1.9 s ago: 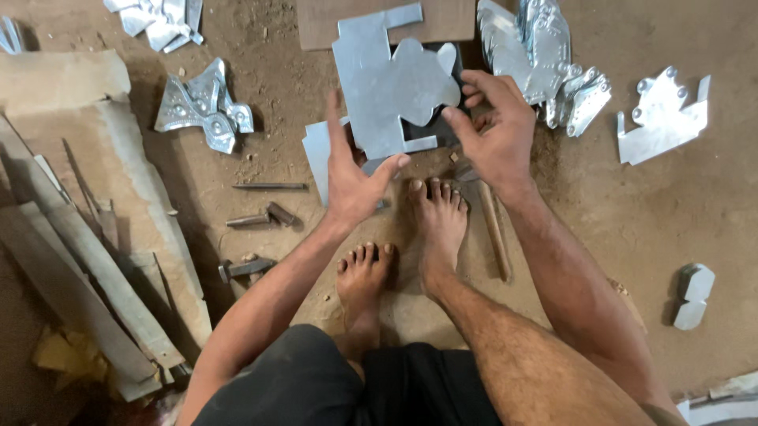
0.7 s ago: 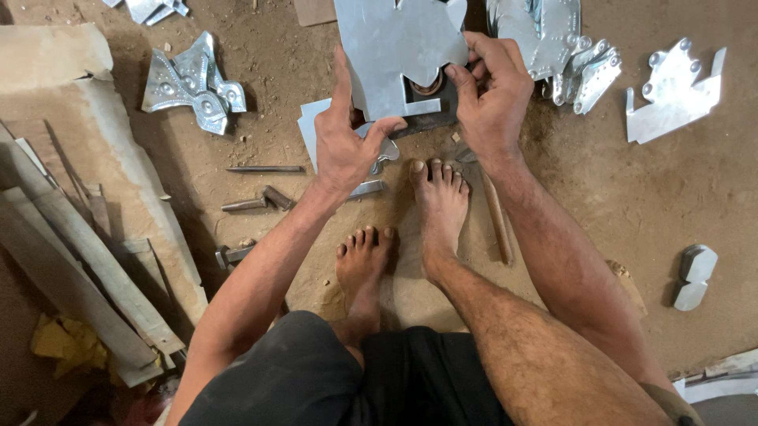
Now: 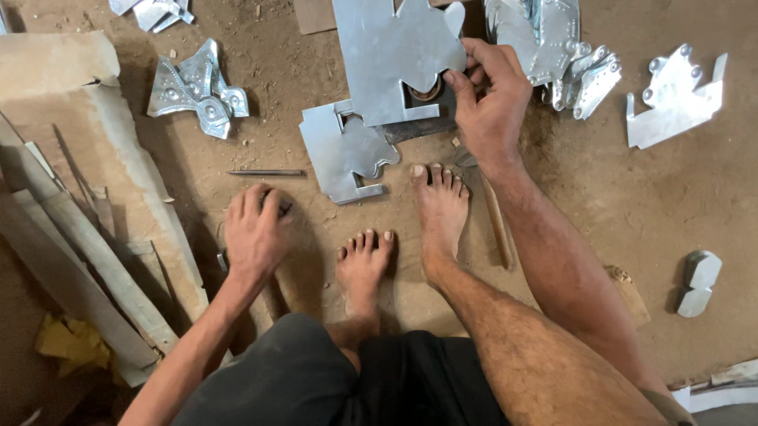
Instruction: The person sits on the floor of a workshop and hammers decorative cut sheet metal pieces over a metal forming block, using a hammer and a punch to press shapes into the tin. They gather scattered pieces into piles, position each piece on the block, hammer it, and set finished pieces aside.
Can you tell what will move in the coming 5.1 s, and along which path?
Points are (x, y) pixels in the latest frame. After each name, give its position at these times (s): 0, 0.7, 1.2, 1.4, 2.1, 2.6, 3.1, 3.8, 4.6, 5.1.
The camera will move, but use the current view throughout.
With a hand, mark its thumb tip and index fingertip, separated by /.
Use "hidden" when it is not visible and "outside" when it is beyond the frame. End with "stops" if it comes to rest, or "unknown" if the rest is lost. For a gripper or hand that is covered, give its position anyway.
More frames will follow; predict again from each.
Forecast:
flat cut tin sheet with lobed crest and two prongs: (391, 47) (380, 31) (380, 31) (380, 31) (380, 31) (380, 31) (380, 31) (380, 31) (404, 28) (383, 43)
wooden-handled hammer: (493, 207) (492, 184) (527, 182) (729, 172) (702, 180) (606, 147) (534, 122) (498, 133) (497, 179) (497, 179)
short thick steel punch: (282, 206) (332, 150) (407, 66) (419, 72) (420, 79) (421, 76) (420, 75) (390, 2) (300, 74) (284, 72)
left hand: (293, 215)/(281, 185) (268, 219)/(287, 197) (415, 73)/(433, 54) (424, 78)/(440, 57) (437, 76)/(446, 57) (424, 73)/(448, 51) (423, 78)/(443, 59) (410, 3)/outside (347, 65)/(343, 72) (326, 49)/(322, 49)
right hand: (450, 73)/(461, 42) (489, 200)/(506, 186) (522, 202)/(530, 211) (450, 191)/(467, 187) (450, 184)/(447, 159) (530, 173)/(530, 148) (530, 185)/(539, 209) (498, 183)/(514, 191) (479, 33)/(480, 43) (459, 44)/(463, 48)

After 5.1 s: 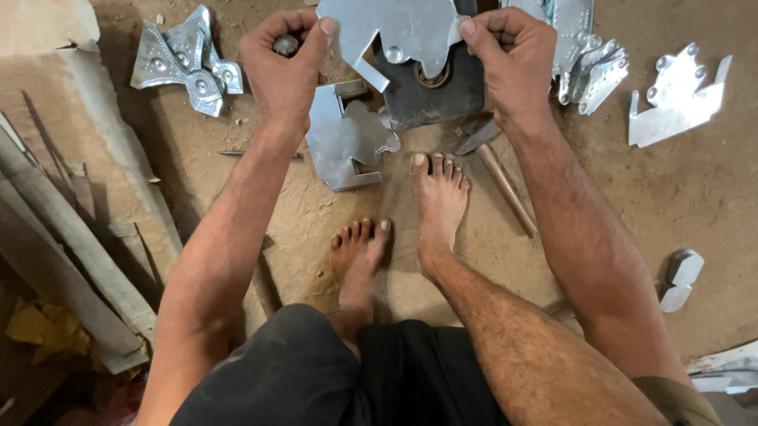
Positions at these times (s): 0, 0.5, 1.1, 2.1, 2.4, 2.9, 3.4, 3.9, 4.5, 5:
flat cut tin sheet with lobed crest and two prongs: (393, 21) (395, 22) (362, 1) (362, 1) (362, 1) (362, 1) (362, 1) (362, 1) (362, 1) outside
wooden-handled hammer: (495, 172) (495, 172) (498, 162) (579, 87) (635, 35) (711, 57) (535, 125) (464, 96) (501, 155) (490, 187)
short thick steel punch: (285, 46) (287, 50) (452, 34) (445, 50) (446, 49) (447, 45) outside outside (300, 64) (352, 75)
left hand: (328, 24)/(323, 24) (329, 29)/(320, 29) (443, 50)/(464, 31) (438, 54)/outside (431, 51)/outside (435, 54)/outside (436, 2)/outside outside (338, 33)/(339, 45) (389, 58)/(382, 48)
right hand: (467, 28)/(470, 34) (466, 28)/(468, 30) (494, 182)/(511, 169) (430, 183)/(433, 170) (587, 162)/(573, 141) (503, 175)/(504, 163) (527, 183)/(530, 178) (480, 141)/(489, 146) (516, 163)/(527, 156) outside

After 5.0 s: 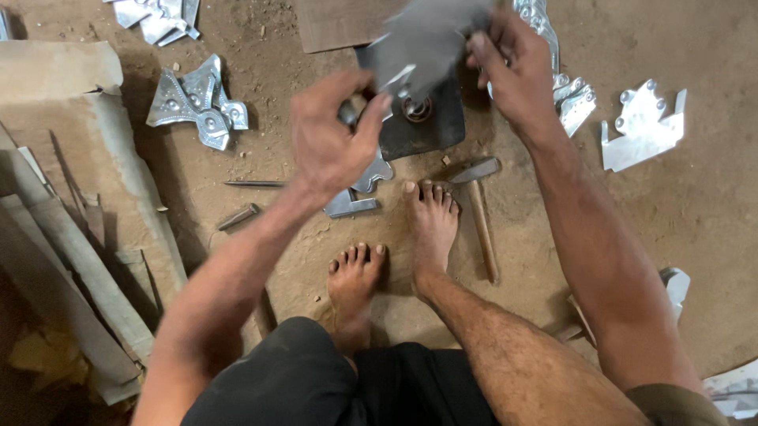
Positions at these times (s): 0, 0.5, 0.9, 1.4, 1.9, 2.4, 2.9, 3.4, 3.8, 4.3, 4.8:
flat cut tin sheet with lobed crest and two prongs: (429, 38) (447, 50) (447, 57) (448, 60) (456, 60) (446, 43) stops
wooden-handled hammer: (478, 211) (478, 211) (478, 211) (478, 211) (478, 211) (480, 198) (647, 220) (655, 199) (666, 223) (683, 258) (518, 143)
short thick steel punch: (348, 115) (347, 103) (345, 94) (344, 84) (416, 87) (424, 98) (431, 100) (434, 102) (431, 100) (433, 101) (425, 47)
left hand: (381, 99)/(375, 91) (350, 16)/(334, 23) (384, 78)/(376, 79) (380, 81)/(363, 73) (411, 101)/(427, 66) (412, 109)/(432, 87) (411, 103)/(417, 62) (412, 103)/(423, 57) (409, 104)/(424, 45) (412, 102)/(426, 38) (419, 62)/(403, 5)
right hand: (477, 43)/(481, 41) (467, 90)/(470, 107) (468, 92)/(472, 109) (468, 96)/(472, 112) (468, 101)/(472, 117) (479, 217)/(497, 206) (429, 193)/(444, 185) (475, 201)/(485, 203) (413, 202)/(429, 211) (517, 197)/(522, 205) (511, 196)/(515, 201)

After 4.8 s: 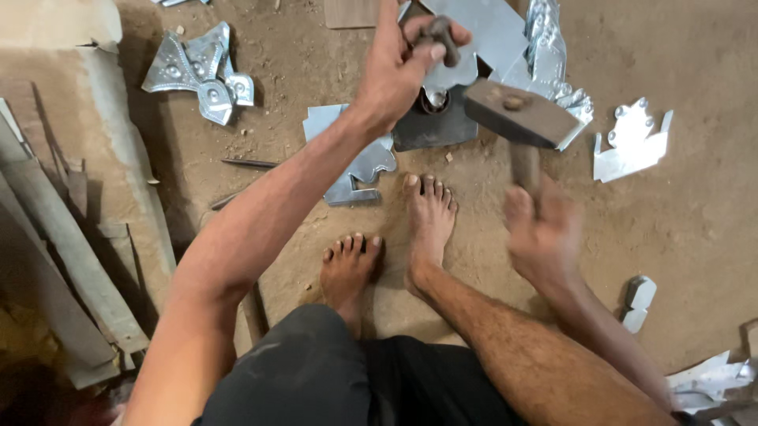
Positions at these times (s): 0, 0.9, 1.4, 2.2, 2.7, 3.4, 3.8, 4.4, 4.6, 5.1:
flat cut tin sheet with lobed crest and two prongs: (474, 35) (474, 35) (474, 35) (464, 65) (468, 70) (466, 66) (465, 64) (453, 56) stops
wooden-handled hammer: (522, 144) (487, 148) (482, 194) (473, 209) (473, 209) (473, 209) (473, 209) (473, 209) (468, 181) (484, 189)
short thick steel punch: (443, 40) (440, 44) (432, 39) (422, 64) (434, 75) (434, 84) (436, 84) (438, 86) (442, 92) (448, 95)
left hand: (434, 55)/outside (433, 52)/outside (429, 48)/(427, 4) (419, 74)/(430, 39) (427, 89)/(446, 62) (425, 93)/(449, 69) (426, 94)/(448, 69) (430, 95)/(452, 68) (427, 98)/(451, 59) (429, 93)/(441, 52)
right hand: (510, 196)/(512, 202) (479, 183)/(487, 187) (495, 173)/(503, 166) (459, 118)/(455, 130) (455, 120)/(453, 130) (454, 123)/(452, 130) (456, 124)/(452, 131) (464, 133)/(462, 135) (459, 186)/(479, 173) (488, 212)/(502, 198)

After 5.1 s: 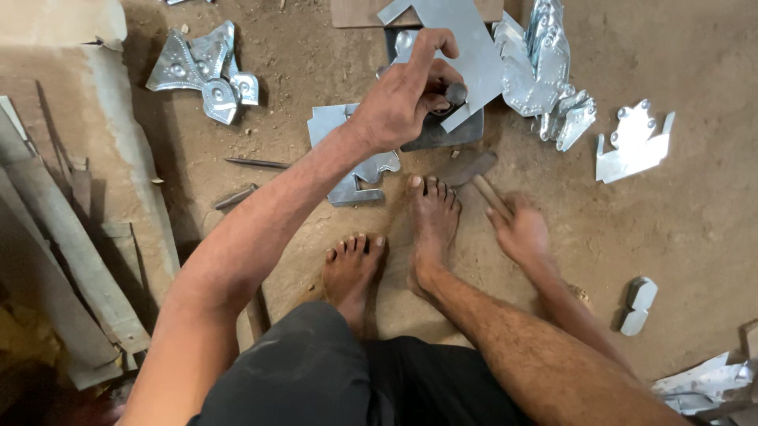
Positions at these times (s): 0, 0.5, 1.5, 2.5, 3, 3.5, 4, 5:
flat cut tin sheet with lobed crest and two prongs: (459, 50) (459, 50) (459, 50) (459, 50) (459, 50) (459, 59) (661, 164) (660, 152)
flat cut tin sheet with lobed crest and two prongs: (358, 172) (358, 172) (358, 172) (358, 172) (358, 172) (358, 172) (358, 172) (334, 148)
wooden-handled hammer: (486, 189) (536, 119) (535, 138) (502, 149) (485, 210) stops
short thick steel punch: (452, 95) (450, 99) (450, 95) (448, 53) (384, 173) hidden hidden (279, 198)
left hand: (433, 92)/(446, 52) (430, 95)/(445, 47) (433, 95)/(454, 27) (438, 64)/(426, 7) (399, 180)/(396, 172) (326, 222)/(311, 214) (292, 213)/(276, 209) (376, 177)/(371, 128)
right hand: (490, 212)/(503, 199) (427, 204)/(426, 188) (512, 200)/(516, 225) (477, 164)/(485, 163) (502, 186)/(523, 167) (479, 72)/(476, 75) (611, 184)/(610, 189) (507, 176)/(510, 182)

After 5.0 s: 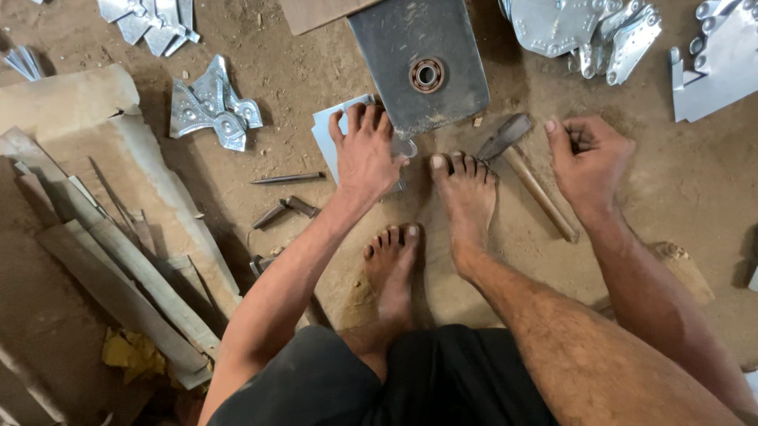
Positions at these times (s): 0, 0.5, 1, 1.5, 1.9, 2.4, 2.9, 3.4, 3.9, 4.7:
flat cut tin sheet with lobed crest and two prongs: (346, 144) (354, 144) (388, 62) (390, 42) (388, 46) (387, 45) (376, 23) stops
wooden-handled hammer: (527, 175) (527, 175) (527, 175) (527, 175) (527, 175) (527, 175) (527, 175) (522, 164) (557, 163) hidden
short thick steel punch: (302, 207) (302, 207) (302, 207) (302, 207) (302, 207) (302, 207) (302, 207) (348, 144) (417, 48) (435, 47)
left hand: (403, 160)/(386, 110) (361, 194)/(347, 143) (396, 125)/(312, 63) (396, 119)/(340, 60) (394, 119)/(340, 63) (388, 137)/(327, 80) (293, 217)/(279, 199) (297, 219)/(309, 199) (411, 61)/(428, 36) (433, 59)/(445, 31)
right hand: (554, 125)/(560, 130) (379, 197)/(382, 177) (461, 58)/(460, 55) (460, 60)/(468, 18) (458, 60)/(468, 22) (459, 61)/(473, 15) (528, 158)/(545, 133) (525, 187)/(540, 171) (554, 188)/(564, 192) (458, 166)/(460, 158)

